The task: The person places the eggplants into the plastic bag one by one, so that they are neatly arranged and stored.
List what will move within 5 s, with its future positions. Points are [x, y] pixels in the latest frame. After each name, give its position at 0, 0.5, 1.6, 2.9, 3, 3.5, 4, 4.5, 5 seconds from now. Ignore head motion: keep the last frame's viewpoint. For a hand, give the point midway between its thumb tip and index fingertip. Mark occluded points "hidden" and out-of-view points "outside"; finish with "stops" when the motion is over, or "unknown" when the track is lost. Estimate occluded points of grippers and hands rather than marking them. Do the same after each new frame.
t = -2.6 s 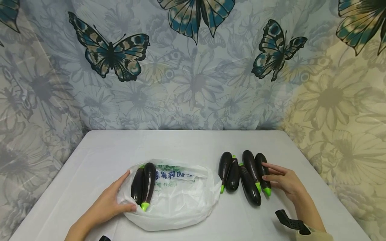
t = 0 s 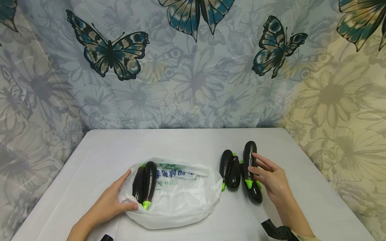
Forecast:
dark eggplant with green stem: [250, 163] [237, 167] [213, 178] [167, 182] [165, 183] [163, 184] stops
right hand: [257, 159] [245, 164] [221, 176] [171, 182] [169, 182] [167, 183] stops

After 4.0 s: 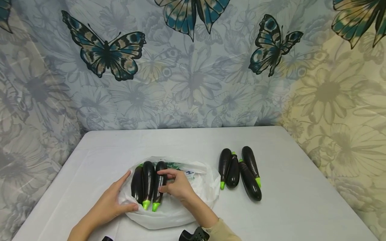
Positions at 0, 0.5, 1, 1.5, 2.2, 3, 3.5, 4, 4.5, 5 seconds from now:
right hand: [163, 183] [161, 183] [163, 182] [162, 182] [163, 183] [164, 180] [169, 174] [200, 171] [245, 157] [263, 154]

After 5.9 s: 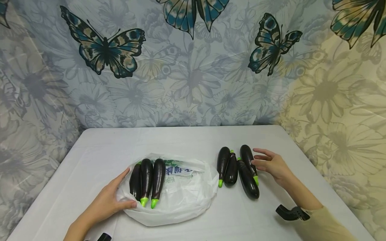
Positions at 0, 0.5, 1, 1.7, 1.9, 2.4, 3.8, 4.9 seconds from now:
dark eggplant with green stem: [249, 163] [248, 163] [250, 164] [250, 163] [251, 162] [256, 155] [245, 151] [204, 174]
right hand: [259, 155] [256, 159] [257, 162] [261, 162] [262, 161] [270, 154] [261, 139] [214, 155]

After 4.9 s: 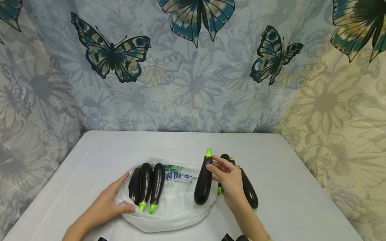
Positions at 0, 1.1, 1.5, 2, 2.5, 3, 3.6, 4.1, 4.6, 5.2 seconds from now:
dark eggplant with green stem: [204, 179] [182, 187] [176, 189] [167, 193] stops
right hand: [215, 161] [191, 168] [185, 171] [175, 179] [174, 190] [176, 191] [174, 196] [174, 196] [177, 192] [195, 179]

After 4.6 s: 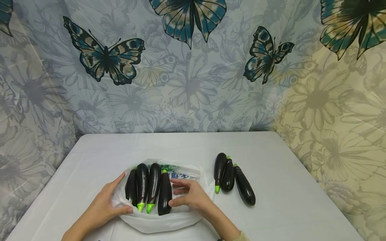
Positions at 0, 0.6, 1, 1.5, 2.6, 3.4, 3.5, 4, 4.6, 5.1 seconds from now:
dark eggplant with green stem: [244, 186] [244, 186] [244, 186] [244, 186] [244, 186] [244, 186] [244, 186] [245, 187] [246, 185] [250, 169]
right hand: [175, 192] [192, 178] [219, 167] [238, 166] [254, 172] [252, 175] [251, 175] [248, 179] [252, 183] [258, 173]

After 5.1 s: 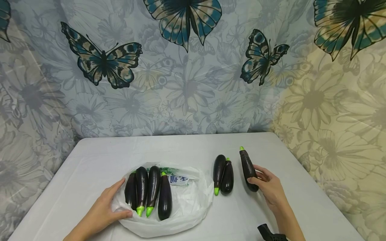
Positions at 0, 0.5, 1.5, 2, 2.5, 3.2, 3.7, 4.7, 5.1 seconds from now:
dark eggplant with green stem: [249, 170] [250, 166] [255, 168] [254, 170] [241, 172] [192, 177] [176, 188] [173, 191] [172, 191]
right hand: [256, 173] [259, 168] [274, 163] [274, 164] [259, 162] [204, 161] [184, 175] [180, 183] [179, 184]

